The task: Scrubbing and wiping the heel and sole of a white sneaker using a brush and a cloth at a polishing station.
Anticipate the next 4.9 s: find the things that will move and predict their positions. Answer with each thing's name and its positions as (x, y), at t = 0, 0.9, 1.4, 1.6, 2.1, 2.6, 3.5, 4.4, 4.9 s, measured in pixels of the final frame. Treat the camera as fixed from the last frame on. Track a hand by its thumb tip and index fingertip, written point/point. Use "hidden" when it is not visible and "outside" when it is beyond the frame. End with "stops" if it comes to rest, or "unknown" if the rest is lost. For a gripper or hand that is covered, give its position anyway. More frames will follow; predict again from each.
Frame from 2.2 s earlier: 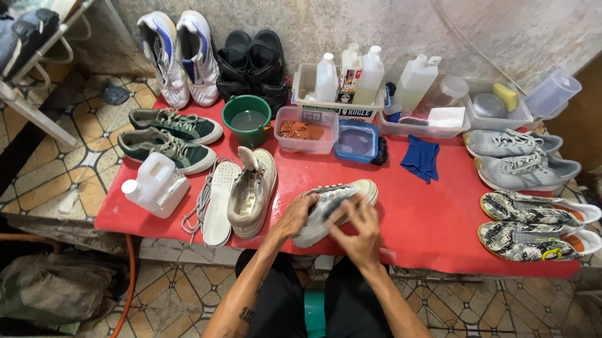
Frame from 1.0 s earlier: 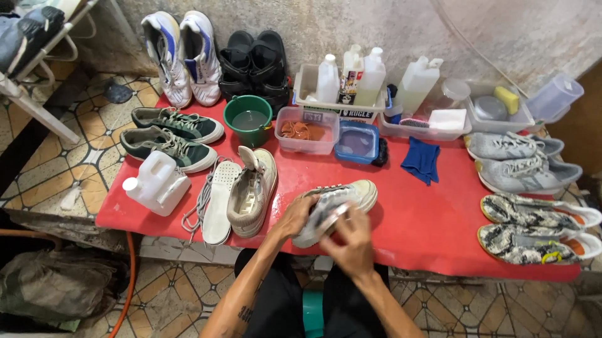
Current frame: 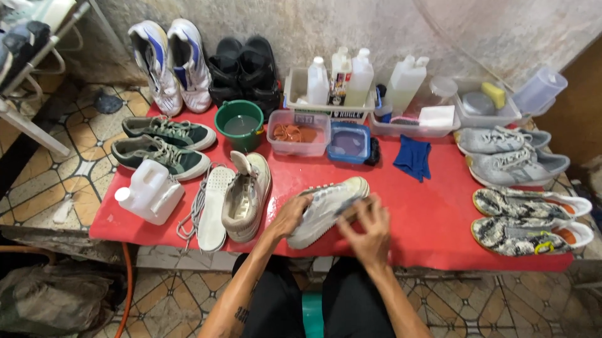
wooden scrub brush: (352, 209) (367, 201) (343, 217) (331, 227) (336, 214) (335, 208) (327, 215) (320, 229) (314, 225)
right hand: (339, 220)/(355, 202) (350, 211)/(368, 193) (329, 228)/(336, 206) (320, 244)/(325, 218) (326, 226)/(334, 205) (320, 224)/(333, 202) (315, 229)/(326, 211) (309, 247)/(316, 224) (310, 247)/(313, 222)

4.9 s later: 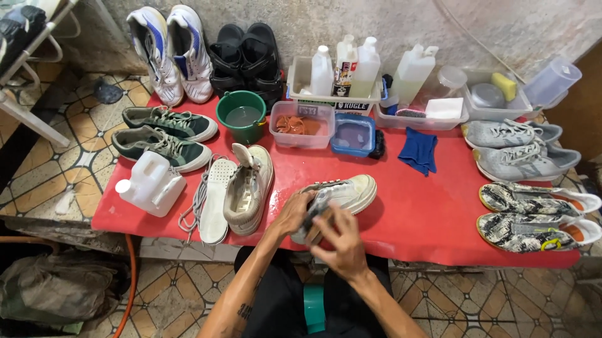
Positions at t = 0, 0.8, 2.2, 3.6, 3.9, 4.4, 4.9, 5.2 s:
wooden scrub brush: (317, 220) (317, 218) (338, 215) (350, 215) (354, 218) (357, 222) (370, 216) (370, 218)
left hand: (311, 194)/(320, 203) (314, 192)/(323, 204) (317, 196)/(325, 206) (321, 202)/(328, 201) (326, 205)/(333, 209) stops
right hand: (313, 242)/(316, 217) (307, 242)/(312, 216) (322, 233)/(333, 210) (334, 232)/(348, 204) (339, 235)/(353, 208) (341, 237)/(353, 215) (354, 227)/(373, 207) (355, 229)/(370, 210)

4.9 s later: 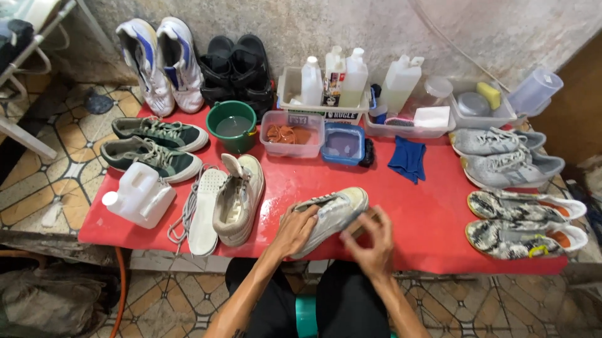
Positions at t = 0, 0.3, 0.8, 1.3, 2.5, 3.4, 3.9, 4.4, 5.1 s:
white sneaker: (327, 219) (327, 218) (327, 218) (329, 220) (329, 220) (319, 209) stops
wooden scrub brush: (358, 225) (358, 227) (365, 214) (346, 235) (365, 232) (317, 217) (309, 216) (316, 209) (296, 228)
left hand: (315, 216)/(318, 220) (314, 217)/(319, 218) (317, 218)/(321, 222) (323, 233)/(328, 224) (318, 250)/(288, 207) (303, 245)/(284, 208) (303, 244)/(282, 209) (307, 244)/(281, 208) (301, 235)/(284, 211)
right hand: (343, 236)/(361, 216) (344, 238)/(358, 219) (353, 224)/(368, 207) (336, 247)/(343, 223) (351, 240)/(371, 222) (301, 233)/(308, 218) (295, 227)/(305, 204) (298, 223)/(314, 200) (286, 247)/(289, 222)

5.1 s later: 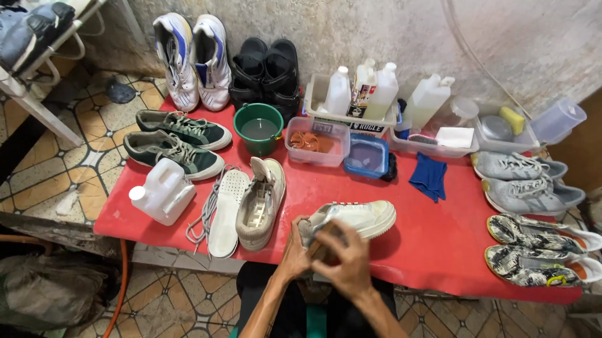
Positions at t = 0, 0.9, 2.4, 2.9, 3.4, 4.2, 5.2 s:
white sneaker: (344, 223) (345, 223) (348, 230) (347, 229) (350, 229) stops
wooden scrub brush: (325, 239) (341, 228) (389, 229) (364, 232) (338, 248) (351, 229) (328, 243)
left hand: (327, 247)/(309, 219) (329, 257)/(306, 218) (330, 264)/(312, 223) (331, 264)/(312, 221) (333, 266)/(313, 223) (321, 225)/(331, 223) (333, 216)/(335, 221)
right hand: (313, 258)/(318, 232) (325, 243)/(338, 219) (371, 236)/(389, 221) (348, 242)/(361, 223) (329, 265)/(330, 239) (338, 243)/(348, 218) (318, 264)/(319, 237)

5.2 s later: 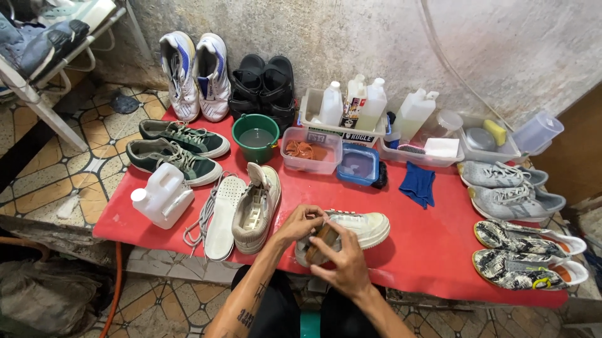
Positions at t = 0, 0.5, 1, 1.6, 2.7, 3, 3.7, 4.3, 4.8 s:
wooden scrub brush: (321, 242) (331, 241) (351, 233) (352, 236) (346, 236) (346, 239) (320, 254) (345, 239) (365, 232)
right hand: (311, 263)/(312, 237) (310, 246)/(322, 230) (328, 241)/(348, 223) (332, 241)/(348, 226) (328, 245)/(344, 227) (328, 246)/(345, 230) (307, 273)/(314, 252) (332, 257)/(341, 234) (348, 239)/(359, 222)

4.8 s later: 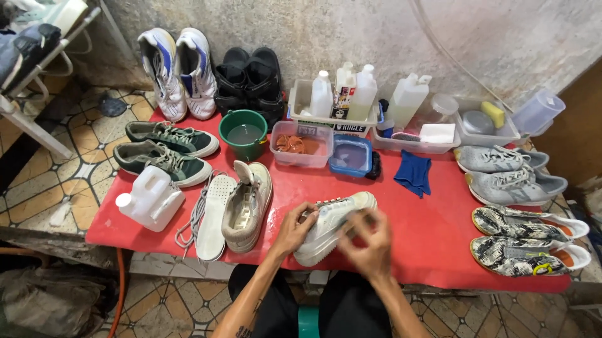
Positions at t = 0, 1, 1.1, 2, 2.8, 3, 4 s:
wooden scrub brush: (356, 226) (334, 228) (347, 214) (346, 230) (375, 227) (341, 248) (361, 218)
left hand: (317, 215)/(320, 213) (320, 216)/(323, 218) (322, 217)/(324, 218) (319, 214)/(321, 218) (323, 217)/(326, 219) (323, 217)/(327, 217) (328, 223)/(331, 221)
right hand: (339, 234)/(349, 216) (328, 243)/(332, 220) (334, 227)/(344, 206) (328, 237)/(340, 218) (351, 239)/(365, 223) (332, 263)/(337, 241) (346, 227)/(357, 210)

